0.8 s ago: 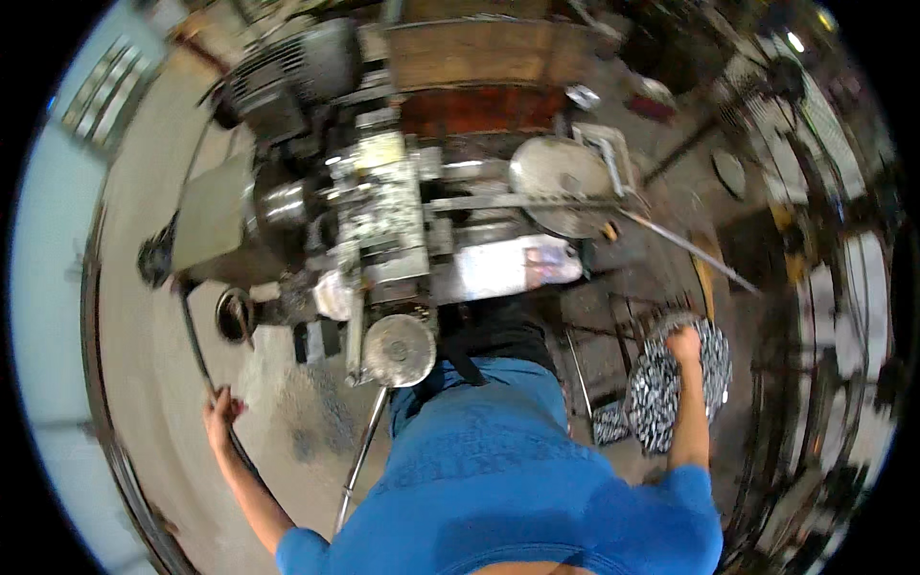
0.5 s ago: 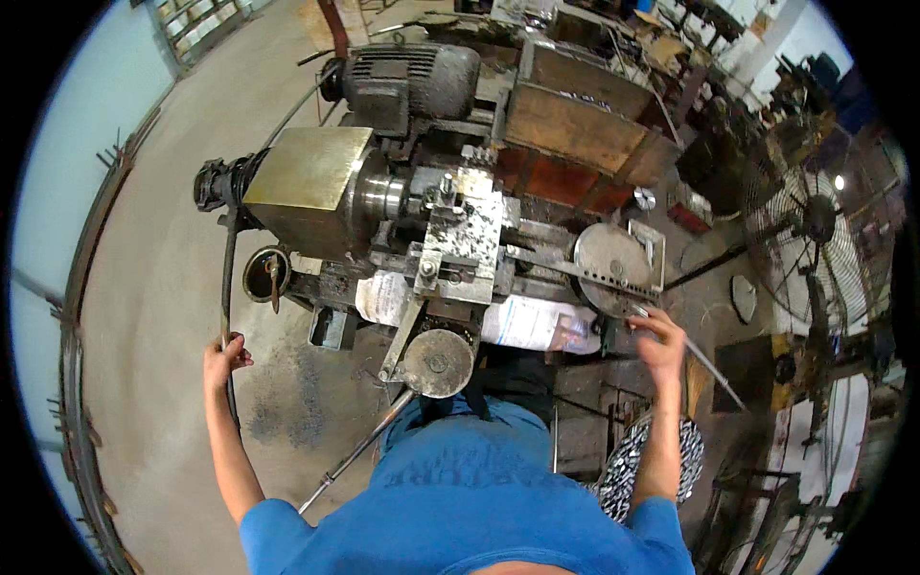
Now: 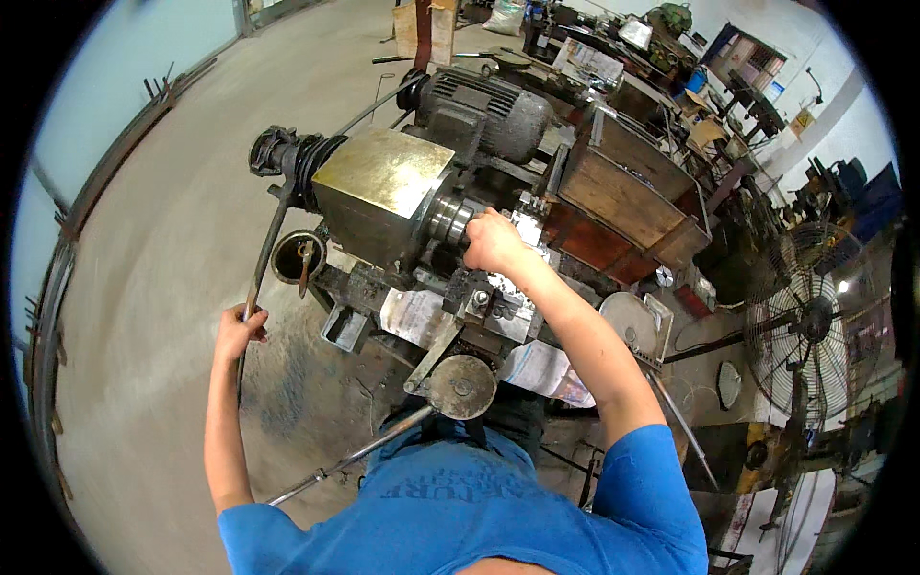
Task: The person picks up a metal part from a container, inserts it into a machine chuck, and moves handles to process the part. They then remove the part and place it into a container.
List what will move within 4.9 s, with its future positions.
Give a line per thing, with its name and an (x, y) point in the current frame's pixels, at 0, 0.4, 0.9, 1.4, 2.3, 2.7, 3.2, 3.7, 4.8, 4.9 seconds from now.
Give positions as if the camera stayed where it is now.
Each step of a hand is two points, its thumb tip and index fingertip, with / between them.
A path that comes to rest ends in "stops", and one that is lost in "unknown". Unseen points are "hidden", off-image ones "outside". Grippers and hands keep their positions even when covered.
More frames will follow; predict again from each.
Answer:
long curved chuck lever: (249, 309) (240, 337) (195, 290) (210, 320) (210, 320) (210, 320) (210, 320) (210, 320) (256, 274) (244, 277)
straight steel feed lever: (684, 427) (684, 427) (684, 427) (684, 427) (618, 457) (621, 451) (680, 415) (688, 421) stops
small cylindrical metal part: (476, 223) (465, 219) (469, 222) (473, 233) (473, 233) (473, 233) (473, 233) (473, 233) (673, 161) hidden
left hand: (263, 312)/(261, 317) (258, 348)/(244, 345) (190, 306)/(188, 301) (327, 336)/(326, 330) (304, 381)/(302, 374) (304, 354)/(300, 346) (334, 332)/(321, 339) (320, 331)/(314, 322) (257, 300)/(253, 303) (245, 297)/(240, 302)
right hand: (474, 254)/(479, 244) (462, 232)/(470, 226) (468, 234)/(473, 226) (637, 349)/(640, 335) (608, 480)/(620, 477) (615, 473)/(630, 466) (667, 406)/(688, 388) (540, 288)/(544, 260) (631, 212)/(650, 175) (621, 262)/(641, 225)

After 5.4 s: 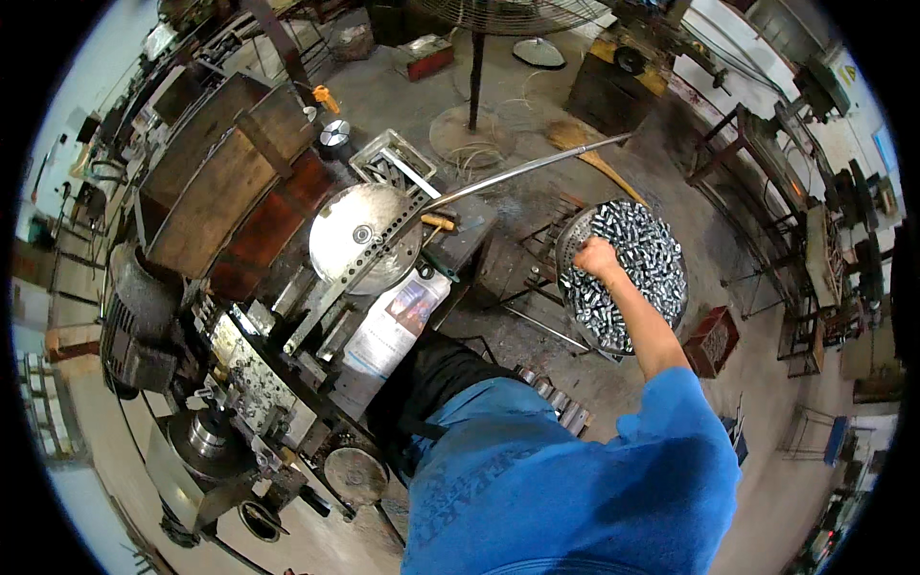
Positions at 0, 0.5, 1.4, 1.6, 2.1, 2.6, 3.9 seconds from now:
long curved chuck lever: (244, 561) outside outside outside outside outside outside
straight steel feed lever: (525, 167) (525, 167) (525, 167) (525, 167) (525, 167) (525, 167) (518, 275)
small cylindrical metal part: (581, 250) (565, 239) (226, 381) (226, 389) (224, 403) (230, 398) (230, 398)
left hand: (287, 564)/(292, 566) (296, 572)/(301, 573) (321, 574)/outside outside outside (335, 487)/(322, 492) (335, 517)/(328, 517)
right hand: (580, 257)/(584, 251) (561, 247)/(570, 243) (243, 412)/(235, 401) (240, 420)/(236, 406) (234, 428)/(227, 416) (314, 347)/(292, 331) (544, 289)/(550, 270)

